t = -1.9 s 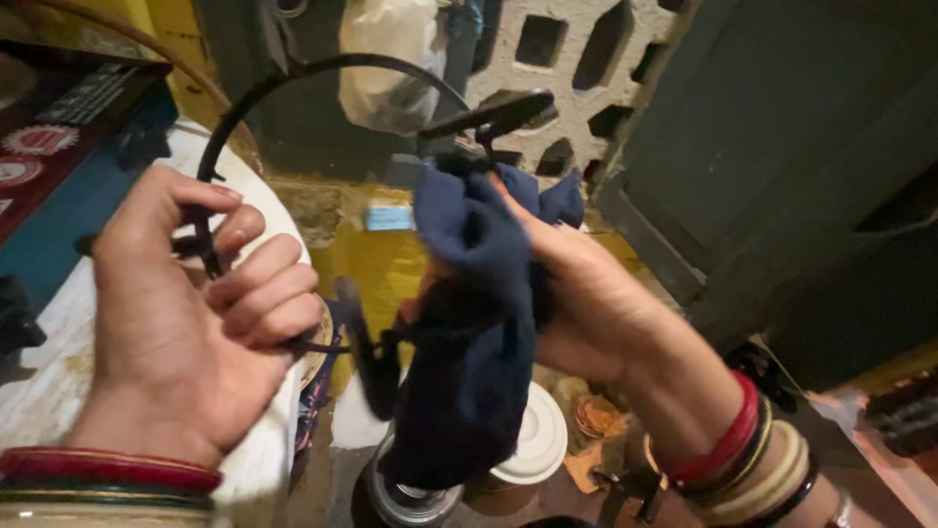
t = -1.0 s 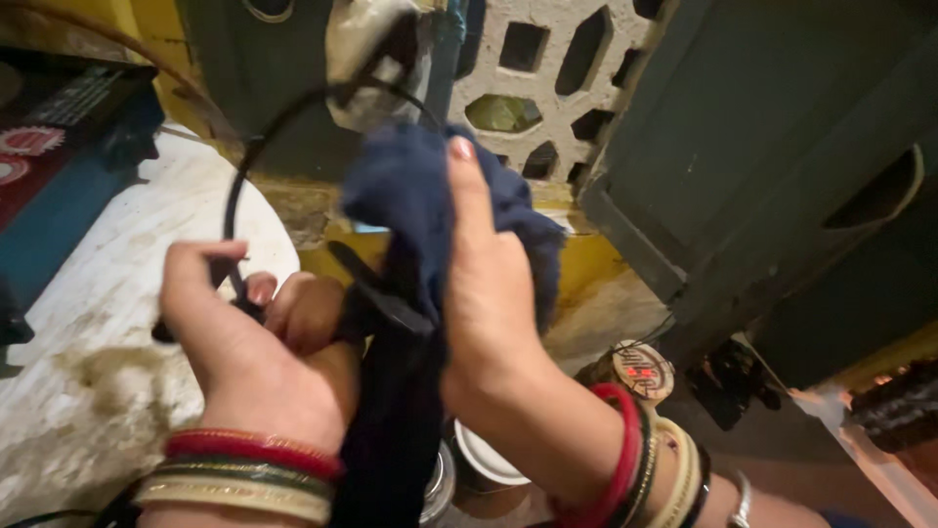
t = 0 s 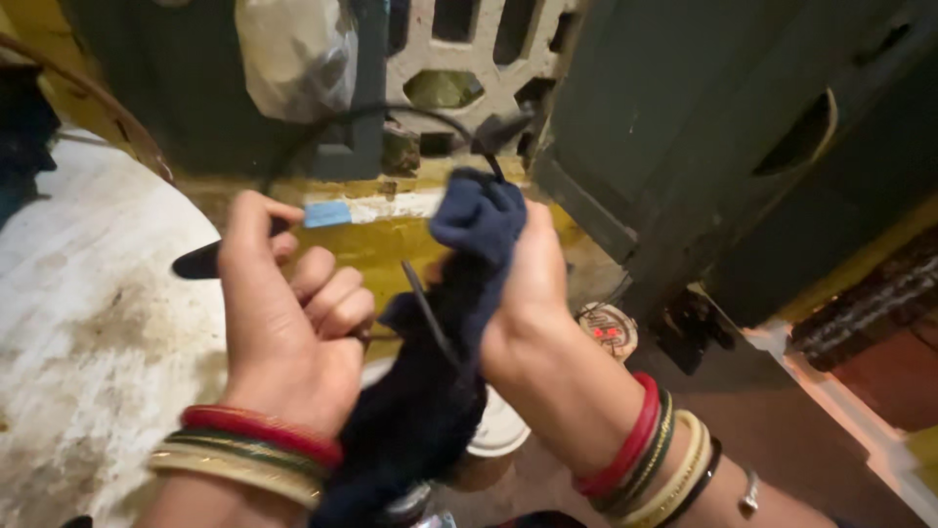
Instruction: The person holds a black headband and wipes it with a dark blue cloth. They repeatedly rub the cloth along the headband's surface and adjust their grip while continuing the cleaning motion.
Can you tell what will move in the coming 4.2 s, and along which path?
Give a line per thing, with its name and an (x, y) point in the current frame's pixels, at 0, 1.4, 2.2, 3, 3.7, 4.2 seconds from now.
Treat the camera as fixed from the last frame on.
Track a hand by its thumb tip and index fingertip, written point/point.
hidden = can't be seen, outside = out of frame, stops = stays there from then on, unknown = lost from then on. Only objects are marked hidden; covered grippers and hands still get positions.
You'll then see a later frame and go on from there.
black metal burner ring with prongs: (381, 220) (451, 205) (399, 284) (406, 274) (415, 276) (380, 276)
dark blue cloth: (440, 337) (516, 337) (540, 345) (548, 361) (531, 333) (486, 311)
left hand: (286, 201)/(280, 243) (253, 182)/(365, 283) (331, 168)/(366, 212) (300, 207)/(329, 226) (287, 223)/(317, 248) (253, 263)/(298, 267)
right hand: (517, 185)/(464, 194) (571, 191)/(558, 228) (549, 192)/(526, 235) (546, 226)/(531, 265) (549, 187)/(515, 205) (526, 209)/(484, 243)

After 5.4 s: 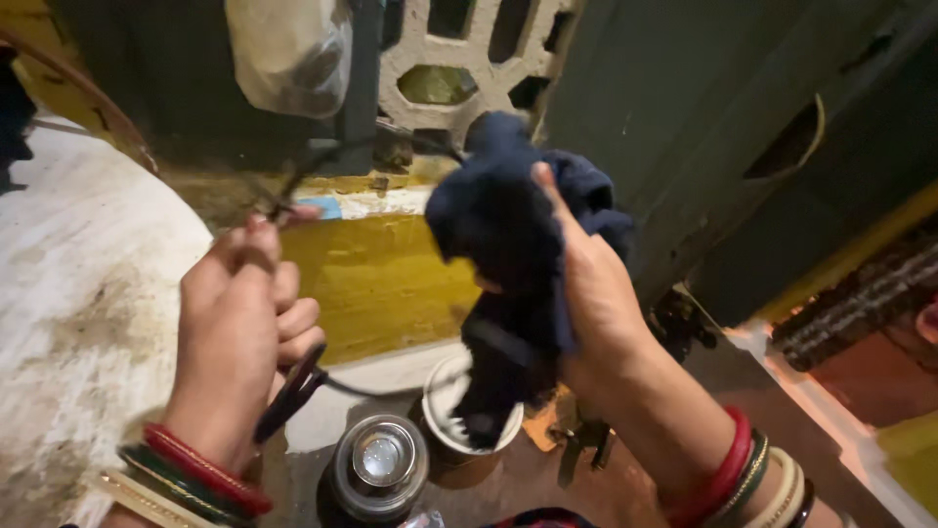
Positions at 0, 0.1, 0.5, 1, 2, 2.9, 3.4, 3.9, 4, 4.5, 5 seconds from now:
black metal burner ring with prongs: (393, 264) (403, 278) (424, 247) (362, 233) (474, 214) (461, 250) (454, 250) (483, 270) (495, 273) (477, 265) (498, 286)
dark blue cloth: (510, 261) (531, 263) (560, 239) (521, 258) (551, 316) (572, 311) (554, 273) (551, 268) (558, 263) (535, 275) (549, 263)
left hand: (270, 228)/(287, 234) (296, 225)/(307, 238) (303, 173)/(349, 178) (228, 246)/(266, 222) (328, 140)/(413, 231) (377, 156)/(424, 158) (413, 157)/(448, 142) (479, 205)/(500, 191) (496, 209)/(512, 182) (462, 195)/(476, 175) (507, 231)/(509, 200)
right hand: (544, 188)/(502, 205) (542, 199)/(516, 214) (583, 168)/(550, 189) (542, 241)/(511, 234) (576, 248)/(553, 258) (627, 253)/(574, 247) (572, 212)/(563, 201) (567, 215)/(558, 210) (580, 207)/(566, 204) (556, 215)/(535, 214) (549, 230)/(538, 233)

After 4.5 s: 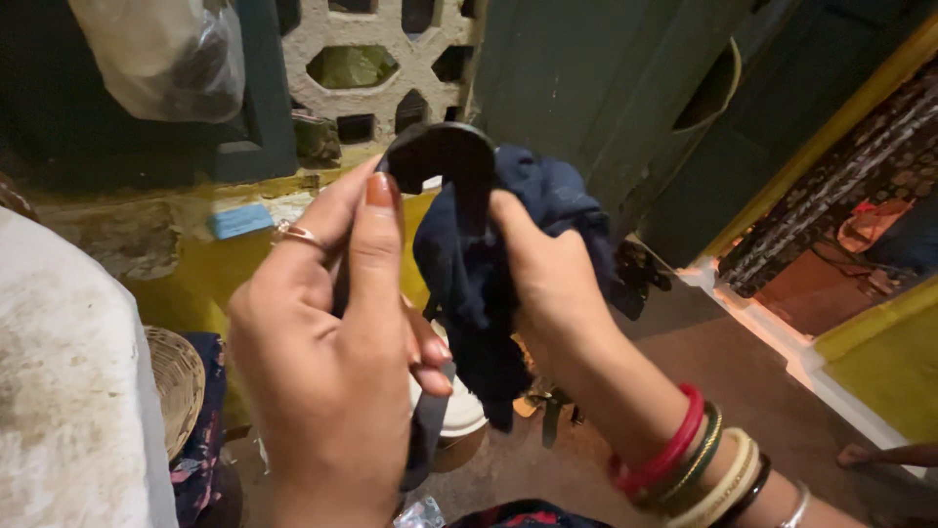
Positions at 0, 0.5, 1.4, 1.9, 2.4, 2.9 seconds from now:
black metal burner ring with prongs: (422, 271) (450, 288) (406, 300) (435, 325) (402, 322) (400, 312)
dark blue cloth: (491, 264) (504, 247) (459, 259) (475, 284) (444, 278) (434, 264)
left hand: (379, 203)/(396, 170) (443, 237)/(442, 193) (373, 242)/(386, 218) (411, 263)/(441, 252) (337, 247)/(391, 243) (346, 254)/(392, 239)
right hand: (502, 195)/(480, 197) (498, 211)/(486, 216) (451, 222)/(436, 207) (447, 218)/(429, 227) (423, 233)/(416, 179) (402, 227)/(399, 239)

